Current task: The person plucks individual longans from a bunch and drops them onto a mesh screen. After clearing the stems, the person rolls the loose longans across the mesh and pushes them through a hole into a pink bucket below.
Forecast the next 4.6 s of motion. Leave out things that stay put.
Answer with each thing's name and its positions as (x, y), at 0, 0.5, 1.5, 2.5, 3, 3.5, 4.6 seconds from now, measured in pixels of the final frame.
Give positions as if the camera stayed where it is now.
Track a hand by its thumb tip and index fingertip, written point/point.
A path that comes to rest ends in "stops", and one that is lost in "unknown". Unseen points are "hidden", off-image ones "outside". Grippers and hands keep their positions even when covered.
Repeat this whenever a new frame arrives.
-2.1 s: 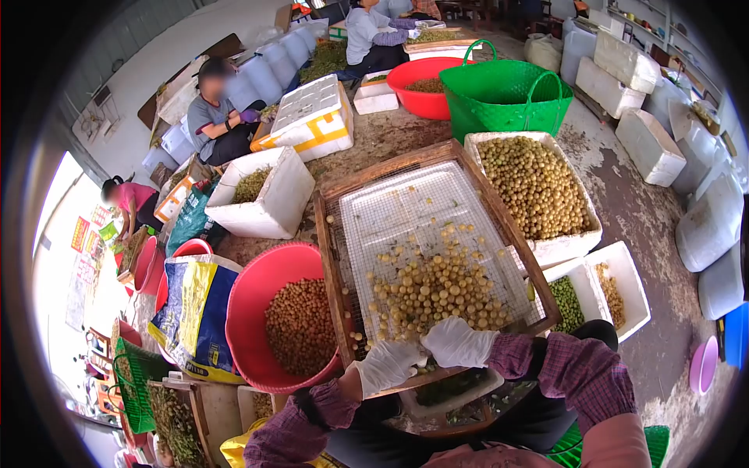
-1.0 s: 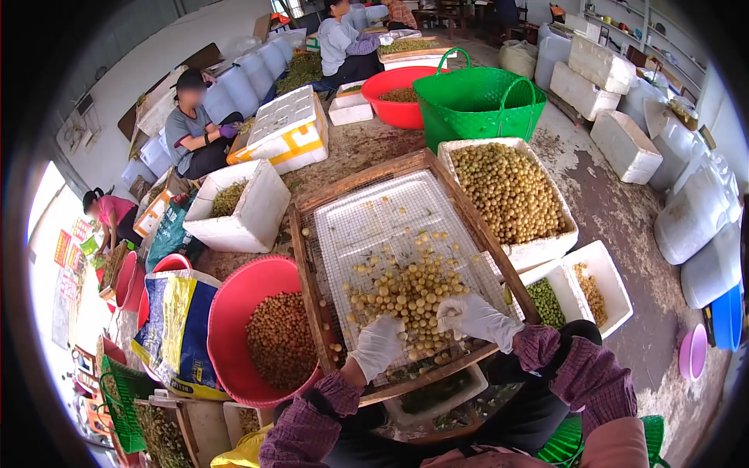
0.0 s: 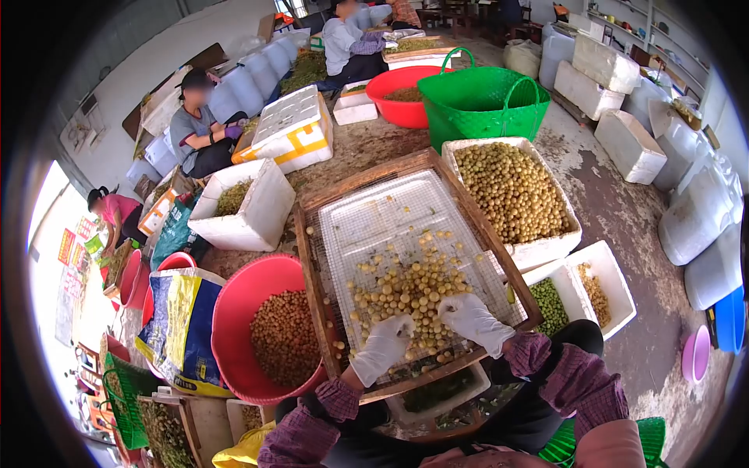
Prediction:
left hand: (408, 332)/(408, 331) (430, 336)/(428, 334) (435, 339)/(437, 328) (447, 340)/(446, 337) (440, 342)/(444, 338) (445, 388)/(443, 383) (392, 329)/(395, 305)
right hand: (443, 312)/(443, 312) (449, 312)/(450, 309) (460, 360)/(465, 350) (466, 311)/(465, 313) (445, 328)/(448, 327) (489, 360)/(478, 344) (434, 322)/(435, 309)

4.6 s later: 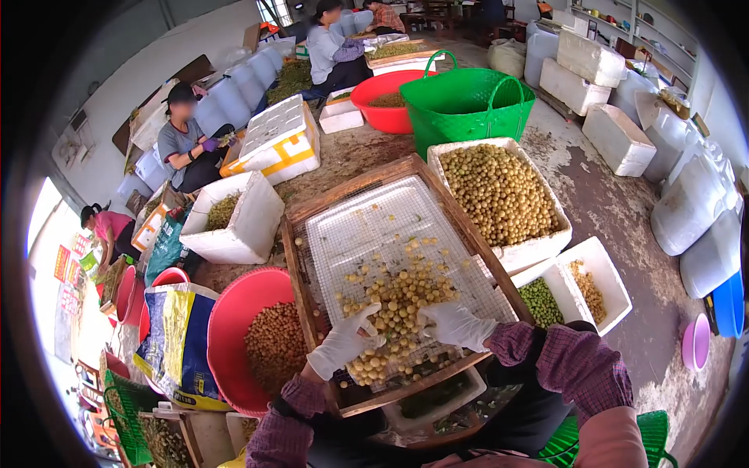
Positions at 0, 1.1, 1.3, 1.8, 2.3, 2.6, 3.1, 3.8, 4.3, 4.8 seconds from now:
left hand: (381, 339)/(383, 315) (367, 347)/(364, 339) (361, 340)/(356, 334) (371, 327)/(371, 326) (377, 350)/(383, 351) (419, 419)/(433, 400) (356, 341)/(361, 333) (379, 342)/(379, 332) (378, 336)/(381, 330) (404, 404)/(405, 392)
right hand: (423, 331)/(424, 317) (398, 321)/(403, 318) (399, 317)/(400, 315) (387, 328)/(386, 317) (394, 323)/(390, 319) (378, 340)/(378, 333) (381, 336)/(382, 330) (410, 335)/(403, 329) (418, 307)/(415, 304) (387, 336)/(380, 335)

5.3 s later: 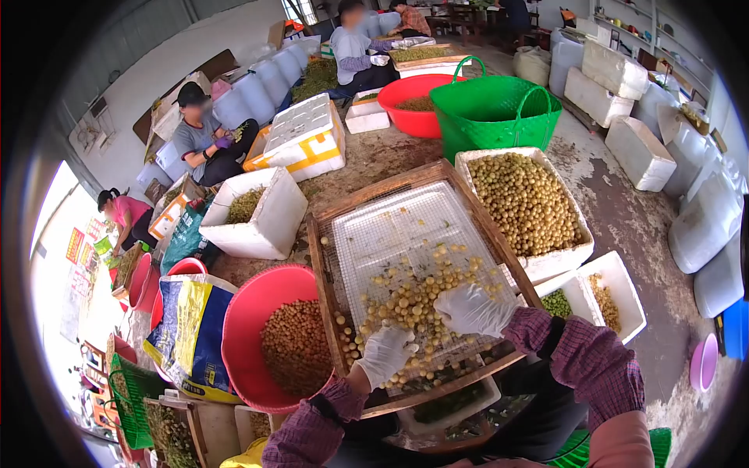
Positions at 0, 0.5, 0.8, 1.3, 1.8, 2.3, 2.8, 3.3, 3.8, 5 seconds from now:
pile of loose yellow longans: (419, 311) (422, 305) (429, 305) (432, 313) (436, 310) (432, 312) (412, 317) (417, 315) stops
left hand: (413, 347)/(408, 341) (394, 329)/(393, 320) (422, 331)/(430, 315) (427, 308)/(422, 295) (436, 302)/(434, 290) (428, 299)/(425, 289) (441, 375)/(447, 370) (409, 316)/(407, 310) (410, 303)/(421, 303) (414, 328)/(418, 332)
right hand: (443, 316)/(446, 310) (431, 327)/(433, 322) (457, 325)/(459, 316) (446, 285)/(442, 286) (457, 286)/(456, 292) (453, 298)/(452, 296) (437, 301)/(439, 298) (431, 309)/(432, 306) (423, 301)/(421, 300) (427, 325)/(421, 325)

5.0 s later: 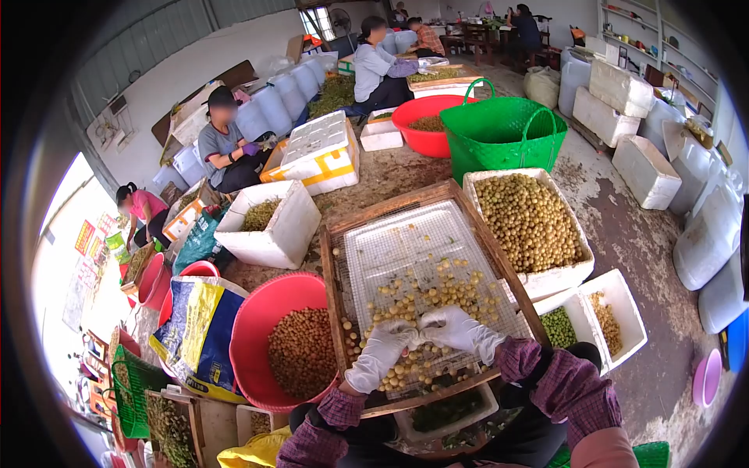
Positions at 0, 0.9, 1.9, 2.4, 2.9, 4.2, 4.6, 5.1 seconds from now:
pile of loose yellow longans: (421, 325) (396, 338) (414, 330) (423, 319) (426, 319) (426, 317) (425, 314) (423, 321)
left hand: (413, 332)/(417, 336) (432, 424)/(437, 414) (391, 395)/(395, 388) (447, 322)/(453, 311) (451, 310)/(455, 305) (450, 333)/(446, 329) (445, 334)/(443, 333) (462, 367)/(468, 363)
right hand: (426, 329)/(420, 330) (390, 294)/(374, 300) (327, 307)/(316, 295) (480, 301)/(478, 297) (468, 300)/(466, 294) (459, 327)/(451, 334) (464, 334)/(460, 329) (563, 321)/(555, 305)

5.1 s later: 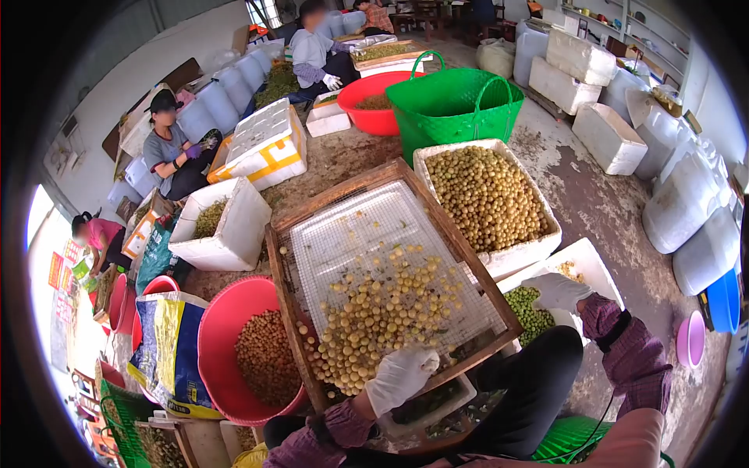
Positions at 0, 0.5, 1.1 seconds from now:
left hand: (428, 366)/(435, 361) (449, 352)/(450, 350) (359, 341)/(357, 334)
right hand: (535, 303)/(525, 286) (451, 291)/(445, 288) (432, 290)/(435, 285)

